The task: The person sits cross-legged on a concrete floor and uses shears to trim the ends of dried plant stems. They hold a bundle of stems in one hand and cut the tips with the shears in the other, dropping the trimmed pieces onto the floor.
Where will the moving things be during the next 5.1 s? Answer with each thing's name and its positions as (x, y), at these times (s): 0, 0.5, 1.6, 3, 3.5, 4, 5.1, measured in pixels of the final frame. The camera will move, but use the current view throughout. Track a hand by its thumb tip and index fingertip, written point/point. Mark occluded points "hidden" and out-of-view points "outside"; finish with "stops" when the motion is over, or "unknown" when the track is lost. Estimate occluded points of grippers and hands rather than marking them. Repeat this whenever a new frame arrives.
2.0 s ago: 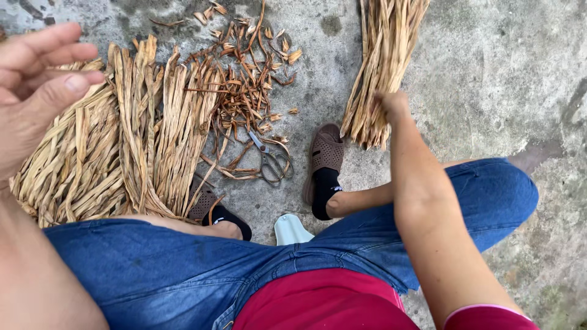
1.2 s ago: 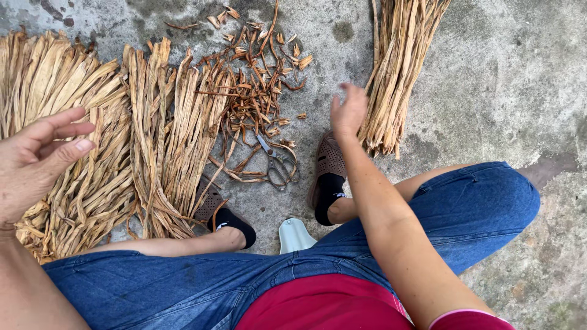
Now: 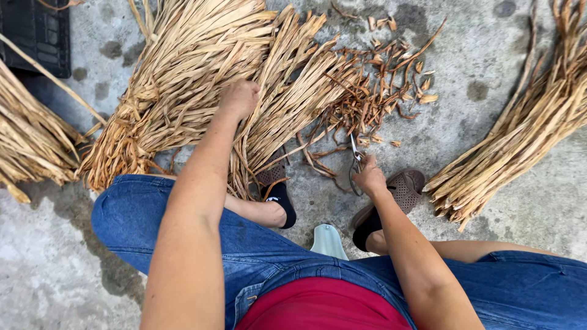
metal shears: (356, 159) (413, 156) outside (527, 142) outside outside (382, 209)
small handful of dried stems: hidden (291, 40) (412, 141) (378, 123) (347, 125) (367, 108) (342, 126)
left hand: (265, 95)/(264, 87) (281, 71)/(273, 63) (379, 168)/(387, 135) (390, 116)/(388, 112) (360, 142)/(356, 136) (372, 123)/(375, 120) (350, 100)/(360, 84)
right hand: (349, 171)/(364, 151) (396, 168)/(403, 144) (440, 132)/(492, 102) (407, 144)/(415, 126) (546, 137)/(524, 119) (466, 121)/(476, 112) (339, 199)/(347, 177)

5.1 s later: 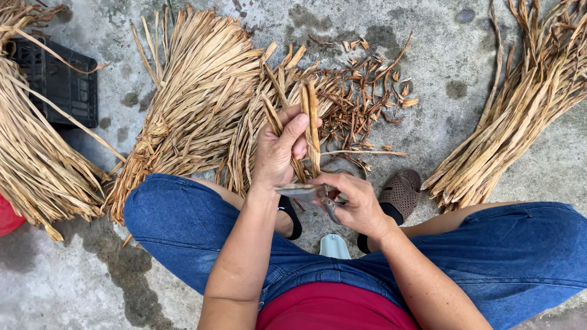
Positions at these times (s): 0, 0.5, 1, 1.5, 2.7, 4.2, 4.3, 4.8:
metal shears: (316, 192) (354, 161) (354, 161) (386, 149) (433, 131) (415, 139) (413, 138) (376, 160)
small handful of dried stems: (303, 138) (321, 156) (325, 156) (329, 157) (316, 171) (350, 181) (335, 160) (343, 134)
left hand: (304, 116)/(313, 103) (333, 143)/(329, 137) (337, 146)/(331, 144) (334, 143)/(337, 139) (338, 167)/(341, 156) (366, 189)/(355, 187) (348, 164)/(352, 150) (352, 106)/(361, 96)
right hand: (316, 201)/(317, 180) (329, 185)/(355, 142) (331, 187)/(357, 149) (360, 166)/(369, 149) (410, 137)/(415, 128) (376, 147)/(393, 136) (373, 150)/(391, 136) (349, 174)/(357, 157)

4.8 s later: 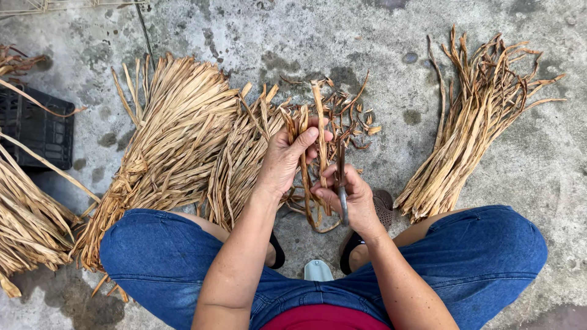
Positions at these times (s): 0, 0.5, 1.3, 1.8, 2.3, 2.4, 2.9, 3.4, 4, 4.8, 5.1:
metal shears: (341, 178) (326, 181) (341, 168) (340, 167) (353, 156) (350, 157) (342, 158) (386, 147) (322, 196) (343, 171) (344, 168)
small handful of dried stems: (310, 156) (300, 153) (313, 177) (314, 177) (277, 170) (279, 176) (286, 183) (326, 197) (296, 150) (316, 175) (318, 174)
left hand: (314, 131)/(322, 123) (309, 132)/(310, 124) (322, 150)/(327, 146) (326, 149)/(327, 145) (260, 127)/(265, 130) (270, 136)/(273, 135) (298, 137)/(297, 142) (338, 201)/(348, 202) (310, 124)/(300, 118) (331, 154)/(326, 147) (333, 151)/(329, 147)
right hand: (319, 193)/(325, 176) (312, 198)/(316, 181) (321, 184)/(336, 152) (320, 182)/(333, 156) (337, 164)/(340, 157) (333, 165)/(336, 157) (327, 167)/(333, 158) (362, 150)/(373, 142) (311, 200)/(317, 178) (320, 189)/(340, 157) (323, 183)/(334, 165)

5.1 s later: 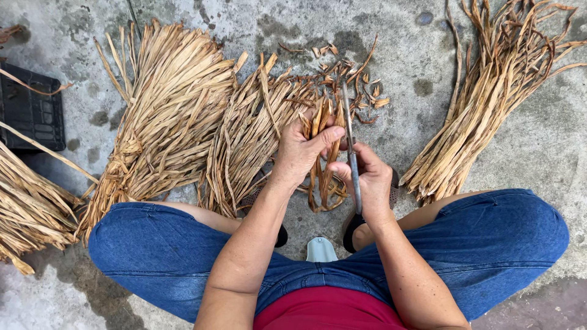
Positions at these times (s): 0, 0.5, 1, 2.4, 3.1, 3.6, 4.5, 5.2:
metal shears: (351, 147) (356, 139) (344, 138) (362, 150) (350, 157) (373, 138) (352, 131) (390, 124)
small handful of dried stems: (323, 154) (278, 161) (286, 167) (302, 151) (303, 149) (250, 141) (252, 175) (317, 175)
left hand: (340, 128)/(335, 123) (262, 107)/(264, 109) (299, 127)/(291, 116) (315, 126)/(315, 120) (324, 136)/(313, 121) (226, 76)/(231, 81) (242, 119)/(239, 123) (330, 187)/(336, 174)
right hand: (329, 163)/(341, 143) (337, 147)/(340, 140) (328, 147)/(333, 138) (338, 166)/(357, 131) (333, 178)/(346, 148) (352, 153)/(360, 139) (335, 143)/(341, 133) (359, 132)/(372, 119)

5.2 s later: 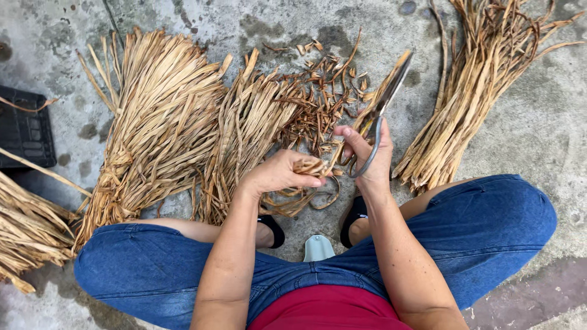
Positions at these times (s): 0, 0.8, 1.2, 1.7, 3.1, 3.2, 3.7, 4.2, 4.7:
metal shears: (376, 117) (310, 157) (343, 131) (329, 129) (343, 145) (352, 141) (329, 155) (342, 139) (334, 135)
small handful of dried stems: (307, 174) (276, 149) (231, 153) (256, 179) (306, 156) (297, 156) (280, 153) (229, 147) (244, 172)
left hand: (321, 185)/(326, 172) (280, 118)/(281, 108) (201, 93)/(205, 100) (246, 127)/(244, 126) (323, 136)/(322, 123) (312, 132)/(311, 127) (296, 130)/(294, 124) (215, 89)/(208, 89) (227, 124)/(220, 114)
right hand: (346, 127)/(358, 114) (297, 176)/(300, 151) (324, 143)/(329, 131) (313, 144)/(319, 132) (324, 157)/(337, 136) (325, 157)/(339, 130) (313, 176)/(321, 144) (324, 153)/(329, 140) (318, 146)/(322, 136)

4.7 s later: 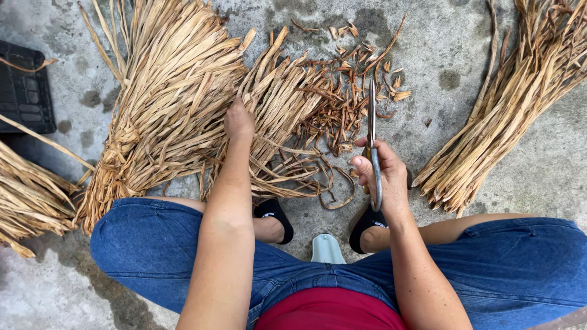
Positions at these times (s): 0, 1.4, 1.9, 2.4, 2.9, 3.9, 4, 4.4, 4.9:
metal shears: (372, 147) (368, 177) (460, 167) (444, 165) (359, 170) (368, 170) (366, 168) (384, 158) (374, 146)
small handful of dried stems: (260, 163) (349, 176) (352, 194) (344, 183) (323, 169) (331, 168) (330, 168) (267, 150) (256, 165)
left hand: (246, 109)/(240, 97) (361, 165)/(359, 144) (370, 187)/(374, 172) (366, 165)/(365, 158) (339, 141)/(336, 135) (351, 157)/(347, 150) (353, 156)/(348, 151) (244, 86)/(249, 83) (252, 110)/(247, 108)
right hand: (353, 157)/(358, 144) (350, 184)/(368, 164) (402, 174)/(433, 153) (396, 173)/(425, 144) (333, 195)/(363, 151) (341, 194)/(365, 157) (343, 189)/(362, 160) (361, 172)/(367, 155) (354, 159)/(359, 147)

